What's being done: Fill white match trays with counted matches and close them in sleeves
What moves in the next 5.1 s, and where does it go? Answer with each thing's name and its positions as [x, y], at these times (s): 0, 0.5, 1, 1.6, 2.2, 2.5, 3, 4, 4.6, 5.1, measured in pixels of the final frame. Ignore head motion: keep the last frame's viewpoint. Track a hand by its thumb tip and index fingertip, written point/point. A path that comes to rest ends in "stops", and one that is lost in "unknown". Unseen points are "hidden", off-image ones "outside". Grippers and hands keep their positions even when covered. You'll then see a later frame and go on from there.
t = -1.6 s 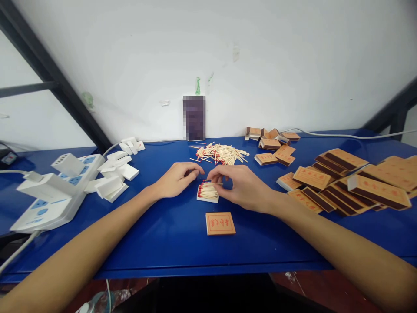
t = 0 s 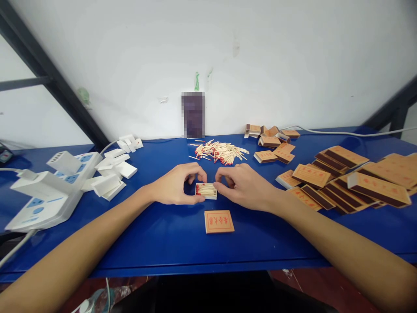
white tray filled with matches: [206, 191] [206, 191] [206, 191] [207, 192] [207, 192] [207, 192] [207, 193] [206, 192] [201, 180] [200, 183]
orange matchbox sleeve: [219, 221] [219, 221] [219, 221] [219, 221] [219, 221] [219, 221] [219, 221] [219, 221] [220, 213] [220, 183]
left hand: [204, 200]/[204, 186] [205, 199]/[204, 187] [205, 190]/[204, 187] [204, 188]/[208, 188] [205, 185]/[208, 184] [205, 184]/[208, 185] [206, 184]/[207, 185] [205, 199]/[206, 187] [198, 187]/[204, 175] [198, 192]/[201, 180]
right hand: [216, 184]/[221, 189] [216, 186]/[217, 189] [219, 184]/[214, 186] [217, 178]/[212, 182] [212, 182]/[212, 184] [211, 183]/[213, 184] [212, 183]/[212, 184] [212, 191]/[216, 194] [213, 222]/[212, 208] [220, 191]/[211, 183]

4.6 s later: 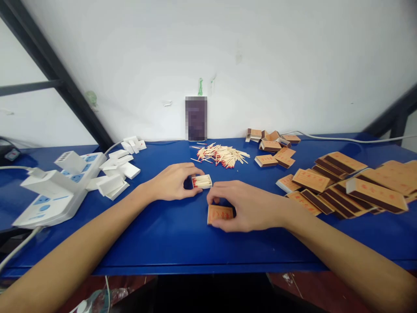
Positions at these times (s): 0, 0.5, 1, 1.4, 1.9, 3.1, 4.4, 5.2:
orange matchbox sleeve: [221, 215] [221, 186] [221, 186] [221, 187] [221, 187] [221, 188] [221, 188] [224, 178]
right hand: [213, 224]/[213, 210] [221, 194]/[212, 185] [220, 193]/[214, 184] [221, 193]/[215, 184] [221, 195]/[214, 186] [221, 196]/[214, 187] [220, 195]/[213, 188] [221, 184]/[217, 176]

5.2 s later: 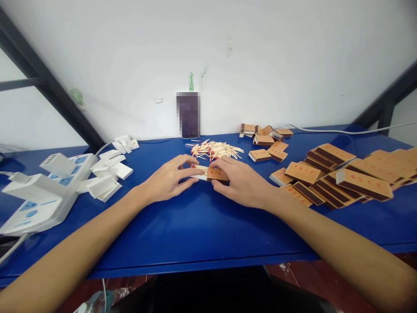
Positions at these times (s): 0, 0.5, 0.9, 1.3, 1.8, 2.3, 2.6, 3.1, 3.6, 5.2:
white tray filled with matches: [201, 173] [201, 173] [200, 173] [200, 174] [200, 175] [200, 176] [202, 181] [201, 186] hidden hidden
orange matchbox sleeve: [218, 175] [218, 174] [218, 173] [218, 174] [217, 175] [215, 177] [211, 181] [211, 185] [209, 185] hidden
left hand: [195, 179]/[205, 173] [196, 179]/[205, 171] [198, 179]/[207, 171] [197, 178]/[206, 167] [198, 181]/[204, 165] [200, 184]/[206, 168] [204, 191]/[211, 169] [199, 189]/[197, 175] [199, 187]/[197, 177] [193, 174]/[193, 178]
right hand: [215, 181]/[210, 173] [215, 180]/[210, 170] [214, 180]/[208, 169] [213, 180]/[209, 170] [214, 182]/[207, 171] [211, 185]/[205, 172] [209, 188]/[205, 179] [209, 193]/[200, 184] [205, 194]/[201, 183] unknown

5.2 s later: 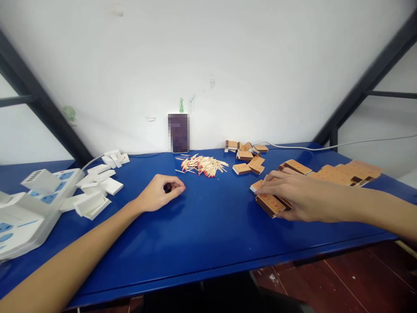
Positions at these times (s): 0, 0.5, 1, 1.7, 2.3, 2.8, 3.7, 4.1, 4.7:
empty white match tray: hidden hidden hidden [127, 168] [156, 187] [190, 209] [191, 211] [189, 204] [186, 201]
orange matchbox sleeve: [242, 169] [242, 169] [242, 169] [237, 167] [201, 190] [213, 180] [213, 180] [213, 180] hidden
left hand: [185, 188]/[184, 192] [173, 177]/[172, 178] [128, 156]/[121, 146] [126, 162]/[131, 160] [145, 178]/[141, 180] [177, 217]/[185, 214] [186, 218]/[189, 212] [182, 208]/[184, 208] [179, 203]/[182, 199]

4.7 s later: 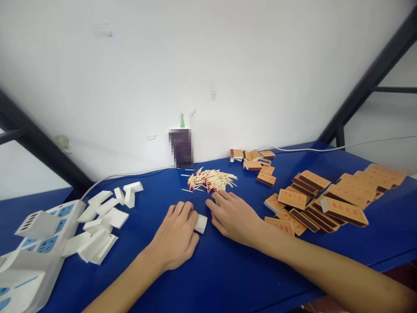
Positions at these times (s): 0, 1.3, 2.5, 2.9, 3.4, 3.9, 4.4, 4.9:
empty white match tray: [199, 223] [199, 220] [189, 231] stops
orange matchbox sleeve: hidden hidden [231, 248] [225, 256] stops
small bunch of red-tipped matches: hidden hidden hidden hidden [220, 188] [210, 201] [201, 203] [203, 205]
single red-tipped match: hidden [198, 218] [183, 199] [185, 200] [190, 202] [190, 205] hidden hidden
left hand: [193, 229]/[195, 224] [196, 219]/[192, 226] [185, 199]/[177, 210] [187, 200]/[182, 209] [189, 204]/[191, 205] [187, 207]/[191, 205] [192, 206]/[183, 214] [193, 209]/[199, 209]
right hand: [213, 212]/[210, 208] [201, 231]/[204, 226] [215, 218]/[216, 218] [221, 203]/[214, 195] [230, 191]/[219, 189] [215, 200]/[210, 199] [203, 204]/[204, 204] [200, 208]/[200, 204]

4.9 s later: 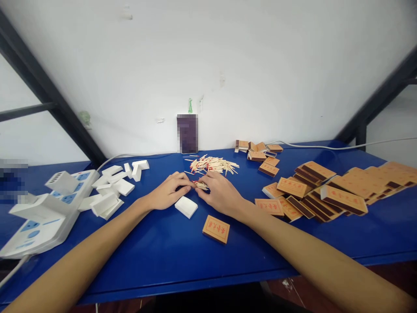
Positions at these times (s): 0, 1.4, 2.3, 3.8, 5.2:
empty white match tray: [186, 206] [184, 207] [184, 208] [193, 215] [193, 215]
left hand: [191, 186]/[198, 189] [189, 198]/[189, 199] [189, 197]/[190, 200] [192, 198]/[194, 198] [188, 191]/[194, 191]
right hand: [198, 187]/[199, 185] [221, 190]/[212, 189] [271, 195]/[274, 193] [206, 188]/[201, 187] [206, 191]/[202, 192]

